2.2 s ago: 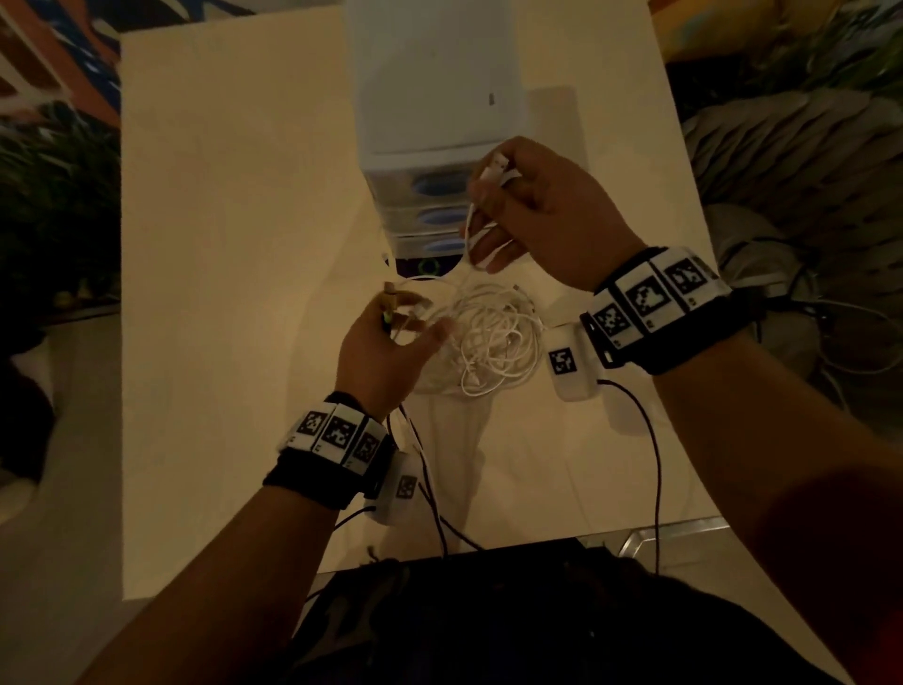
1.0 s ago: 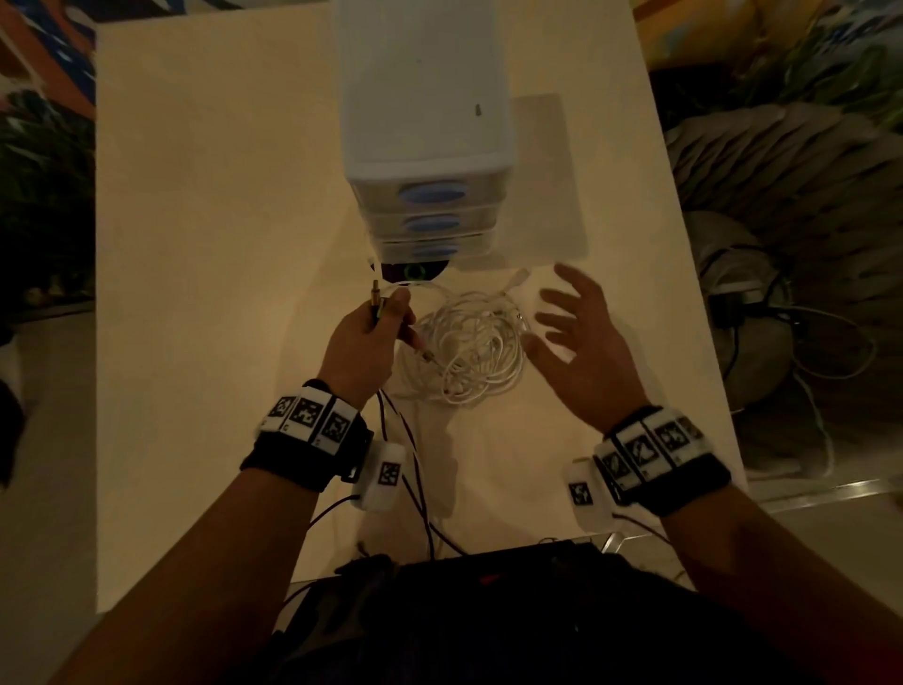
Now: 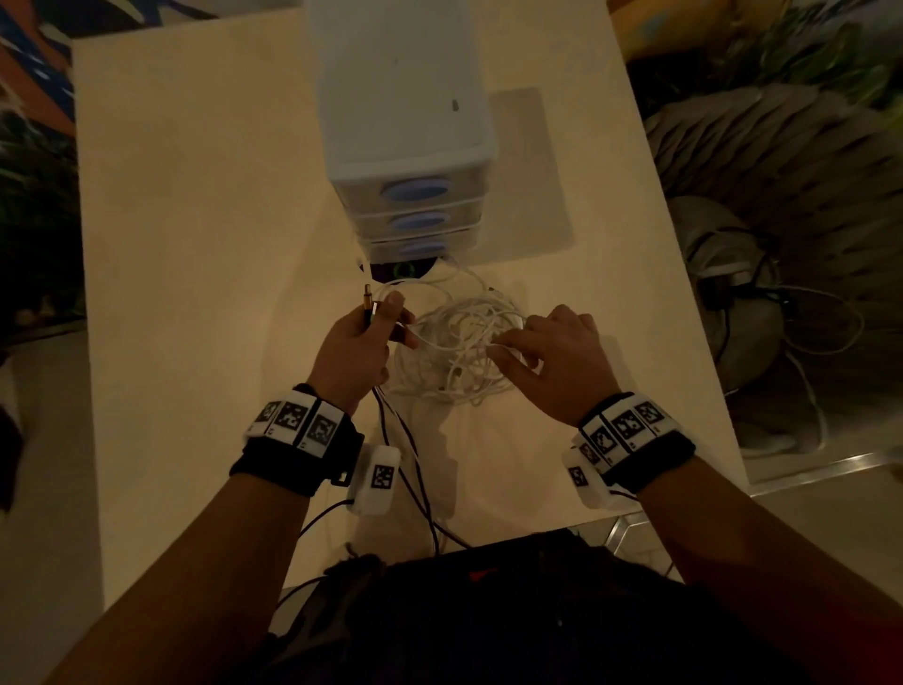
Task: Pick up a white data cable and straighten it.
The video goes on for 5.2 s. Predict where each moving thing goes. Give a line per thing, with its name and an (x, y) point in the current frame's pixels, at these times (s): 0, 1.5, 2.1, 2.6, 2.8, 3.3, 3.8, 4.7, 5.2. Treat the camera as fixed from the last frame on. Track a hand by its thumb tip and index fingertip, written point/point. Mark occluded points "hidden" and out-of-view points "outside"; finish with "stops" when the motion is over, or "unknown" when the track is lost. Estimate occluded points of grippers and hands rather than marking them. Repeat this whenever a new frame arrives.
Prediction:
white USB data cable: (449, 345) (469, 254) (450, 247) (487, 293) (499, 303) (536, 291) (403, 161) (394, 164) (266, 188)
bunch of black cables: (395, 418) (398, 419) (396, 431) (384, 424) (383, 430) (361, 444) (361, 429) (406, 420) (379, 418)
left hand: (392, 289)/(409, 320) (442, 307)/(424, 311) (452, 340)/(427, 317) (391, 317)/(372, 322) (397, 333)/(381, 337) (372, 354)/(360, 356) (366, 307)/(377, 301) (425, 280)/(431, 297) (359, 265)/(379, 288)
right hand: (494, 347)/(497, 352) (522, 283)/(529, 269) (446, 266)/(451, 282) (519, 255)/(530, 273) (539, 267)/(534, 271) (537, 271)/(520, 276) (482, 246)/(479, 252) (420, 320)/(418, 306) (440, 279)/(426, 278)

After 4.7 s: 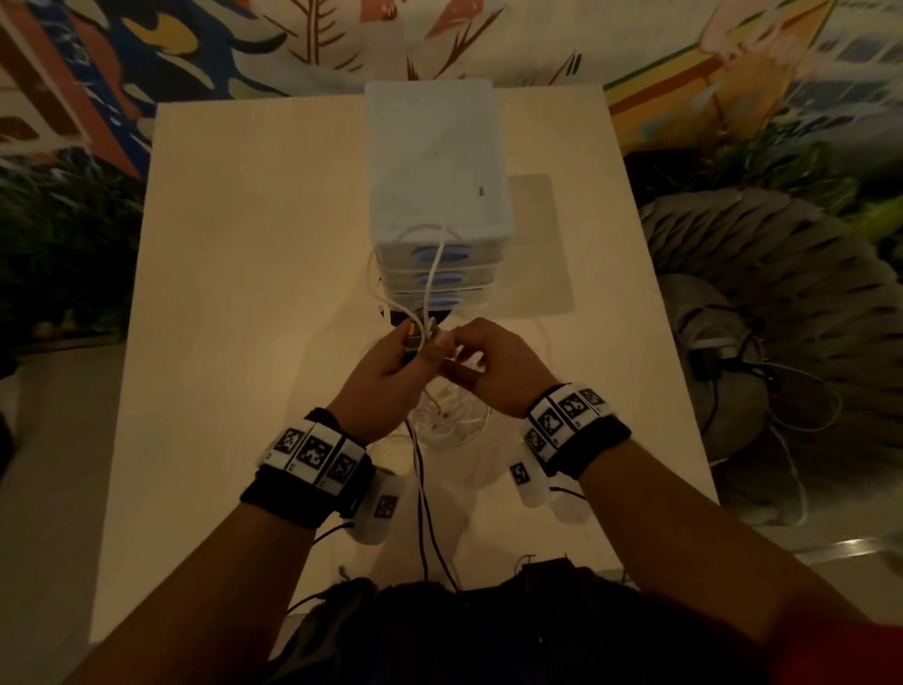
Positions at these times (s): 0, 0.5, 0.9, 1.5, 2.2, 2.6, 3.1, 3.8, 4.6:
white USB data cable: (427, 233) (321, 243) (420, 345) (454, 312) (462, 377) (472, 353) (473, 353) (472, 346) (507, 305)
bunch of black cables: (418, 452) (393, 448) (386, 455) (390, 451) (382, 446) (387, 457) (374, 453) (387, 457) (388, 461)
tangle of white cables: (451, 404) (451, 404) (451, 404) (451, 404) (443, 357) (441, 355) (433, 358) (433, 373) (433, 358)
left hand: (445, 331)/(449, 345) (391, 313)/(404, 333) (436, 363)/(416, 325) (447, 360)/(429, 372) (433, 348)/(433, 353) (434, 357)/(431, 350) (410, 334)/(413, 362) (431, 351)/(429, 338) (425, 362)/(428, 352)
right hand: (435, 364)/(433, 352) (455, 330)/(444, 328) (451, 308)/(444, 308) (462, 306)/(456, 297) (466, 307)/(467, 313) (481, 289)/(479, 299) (491, 289)/(489, 290) (437, 343)/(437, 340) (463, 302)/(467, 303)

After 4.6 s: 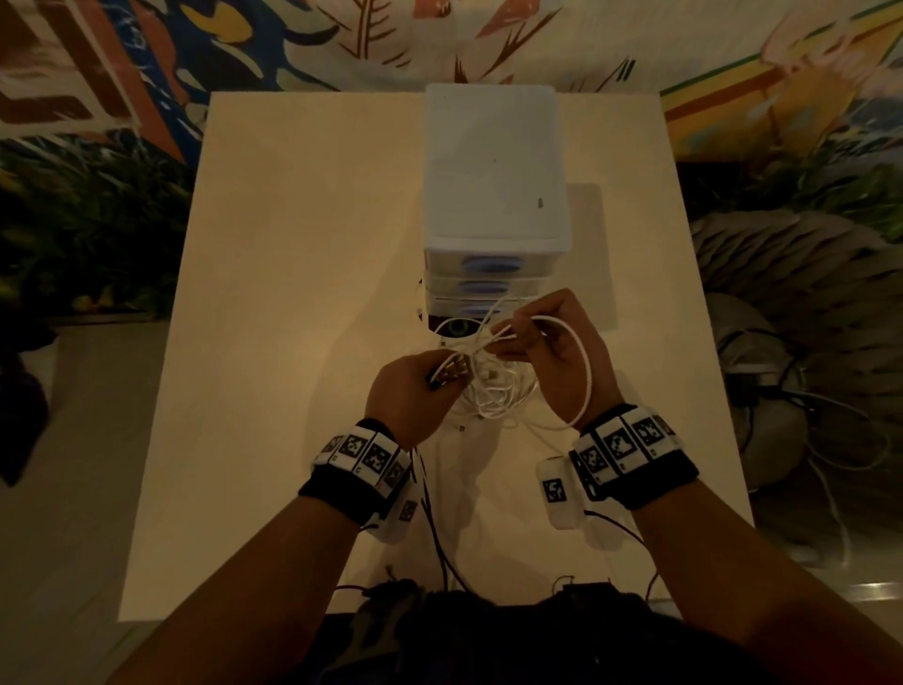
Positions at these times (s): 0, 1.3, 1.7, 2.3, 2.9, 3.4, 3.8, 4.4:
white USB data cable: (557, 322) (521, 406) (528, 415) (530, 414) (522, 431) (526, 430) (528, 433) (542, 415)
bunch of black cables: (422, 470) (405, 473) (412, 473) (410, 472) (412, 474) (407, 480) (398, 480) (402, 493)
tangle of white cables: (494, 379) (480, 380) (478, 390) (474, 396) (470, 399) (469, 394) (466, 392) (463, 371)
left hand: (466, 372)/(469, 361) (457, 383)/(458, 373) (451, 381)/(465, 364) (453, 371)/(456, 367) (455, 374)/(460, 365) (451, 390)/(460, 386) (437, 380)/(435, 389) (443, 405)/(442, 411)
right hand: (516, 317)/(519, 318) (499, 345)/(511, 355) (489, 343)/(497, 349) (483, 331)/(481, 344) (479, 339)/(480, 356) (498, 329)/(492, 345) (507, 336)/(526, 359) (515, 323)/(508, 343)

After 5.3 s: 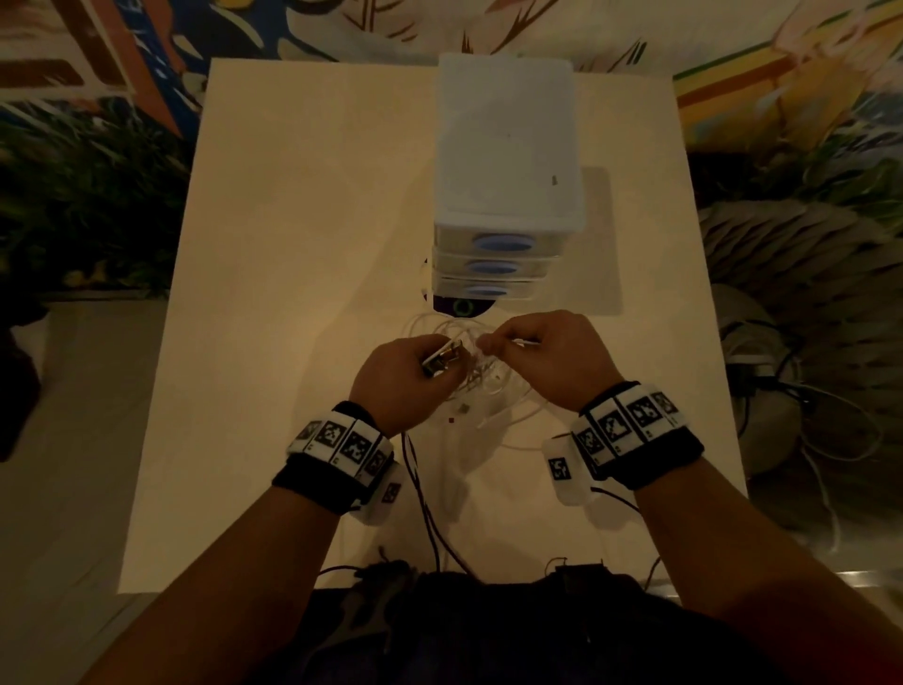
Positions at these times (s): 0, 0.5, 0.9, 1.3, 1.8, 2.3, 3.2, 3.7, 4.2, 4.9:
white USB data cable: (525, 417) (531, 405) (524, 416) (499, 311) (504, 374) (497, 324) (485, 291) (505, 254) stops
tangle of white cables: (480, 367) (469, 340) (469, 352) (480, 358) (487, 369) (482, 372) (454, 380) (472, 368) (458, 378) (465, 375)
left hand: (468, 357)/(465, 365) (445, 362)/(456, 344) (454, 382)/(478, 366) (439, 385)/(458, 377) (464, 361)/(470, 344) (463, 343)/(460, 353) (462, 347)/(463, 349) (455, 362)/(462, 353) (458, 350)/(438, 377) (483, 360)/(474, 347)
right hand: (481, 337)/(485, 349) (524, 327)/(520, 339) (484, 328)/(486, 338) (531, 271)/(522, 290) (488, 338)/(486, 352) (499, 327)/(534, 316) (454, 367)/(451, 351) (493, 331)/(490, 332) (535, 296)/(534, 309) (514, 317)/(512, 327)

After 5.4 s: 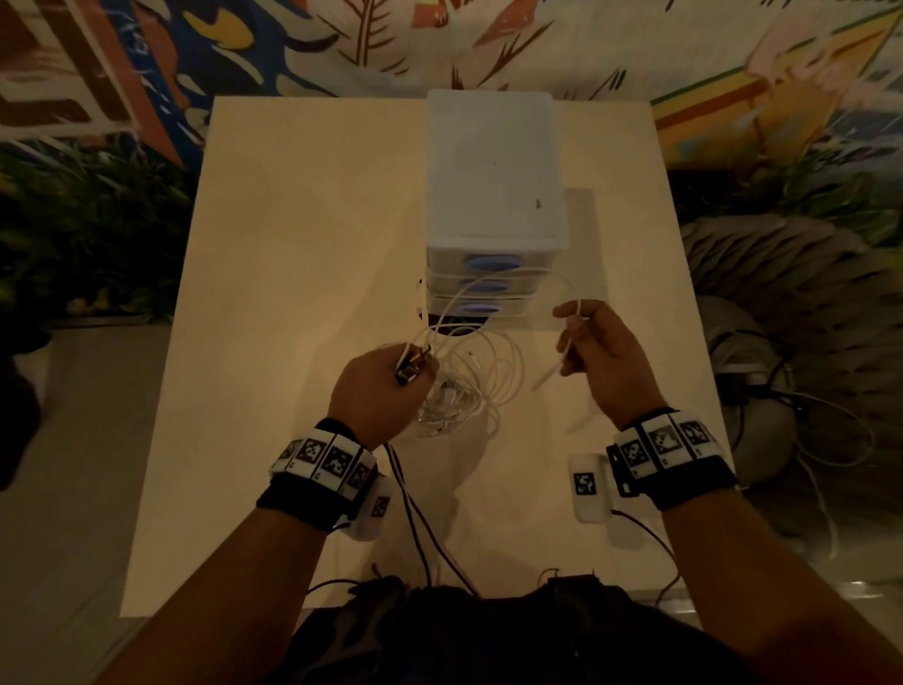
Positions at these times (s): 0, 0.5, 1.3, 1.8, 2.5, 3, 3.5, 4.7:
white USB data cable: (515, 271) (563, 298) (521, 254) (483, 325) (493, 279) (498, 114) (444, 368) (450, 666)
bunch of black cables: (397, 466) (379, 456) (355, 485) (375, 515) (355, 514) (361, 487) (352, 519) (195, 650)
left hand: (431, 358)/(420, 381) (385, 336)/(396, 359) (374, 349)/(382, 374) (422, 371)/(428, 403) (375, 360)/(416, 336) (394, 315)/(426, 274) (359, 325)/(398, 336) (168, 458)/(219, 469)
right hand: (576, 318)/(556, 318) (668, 301)/(639, 304) (677, 234)/(653, 248) (526, 478)/(518, 474) (542, 322)/(537, 338) (565, 221)/(558, 258) (491, 379)/(485, 399) (611, 679)/(631, 616)

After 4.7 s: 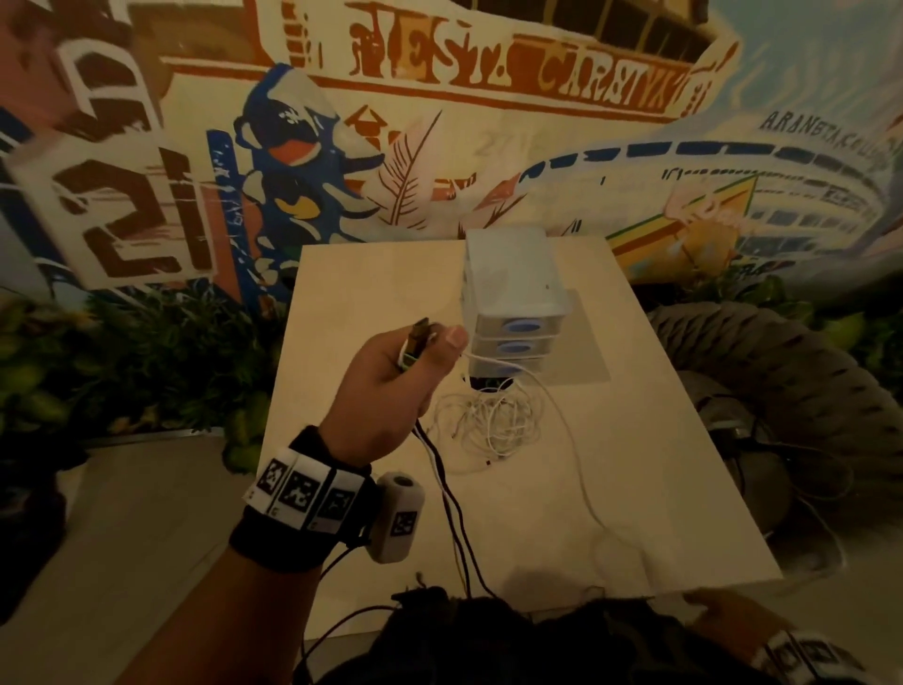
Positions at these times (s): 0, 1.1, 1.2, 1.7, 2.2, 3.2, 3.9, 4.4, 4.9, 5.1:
white USB data cable: (571, 438) (688, 343) (673, 360) (549, 398) (558, 452) (579, 493) (524, 445) (480, 428) (461, 454) (456, 462)
bunch of black cables: (435, 459) (518, 446) (519, 444) (521, 427) (535, 445) (546, 465) (500, 435) (467, 434) (436, 453) (441, 461)
left hand: (452, 331)/(435, 374) (549, 334)/(524, 377) (536, 319)/(526, 368) (505, 293)/(522, 335) (530, 305)/(530, 360) (560, 317)/(595, 366) (429, 264)/(443, 314) (364, 245)/(376, 294) (387, 290)/(390, 331) (415, 318)/(412, 352)
right hand: (676, 655)/(682, 616) (674, 237)/(637, 265) (658, 260)/(622, 283) (546, 397)/(534, 423) (584, 471)/(544, 423) (539, 336)/(534, 228) (595, 532)/(642, 564) unknown

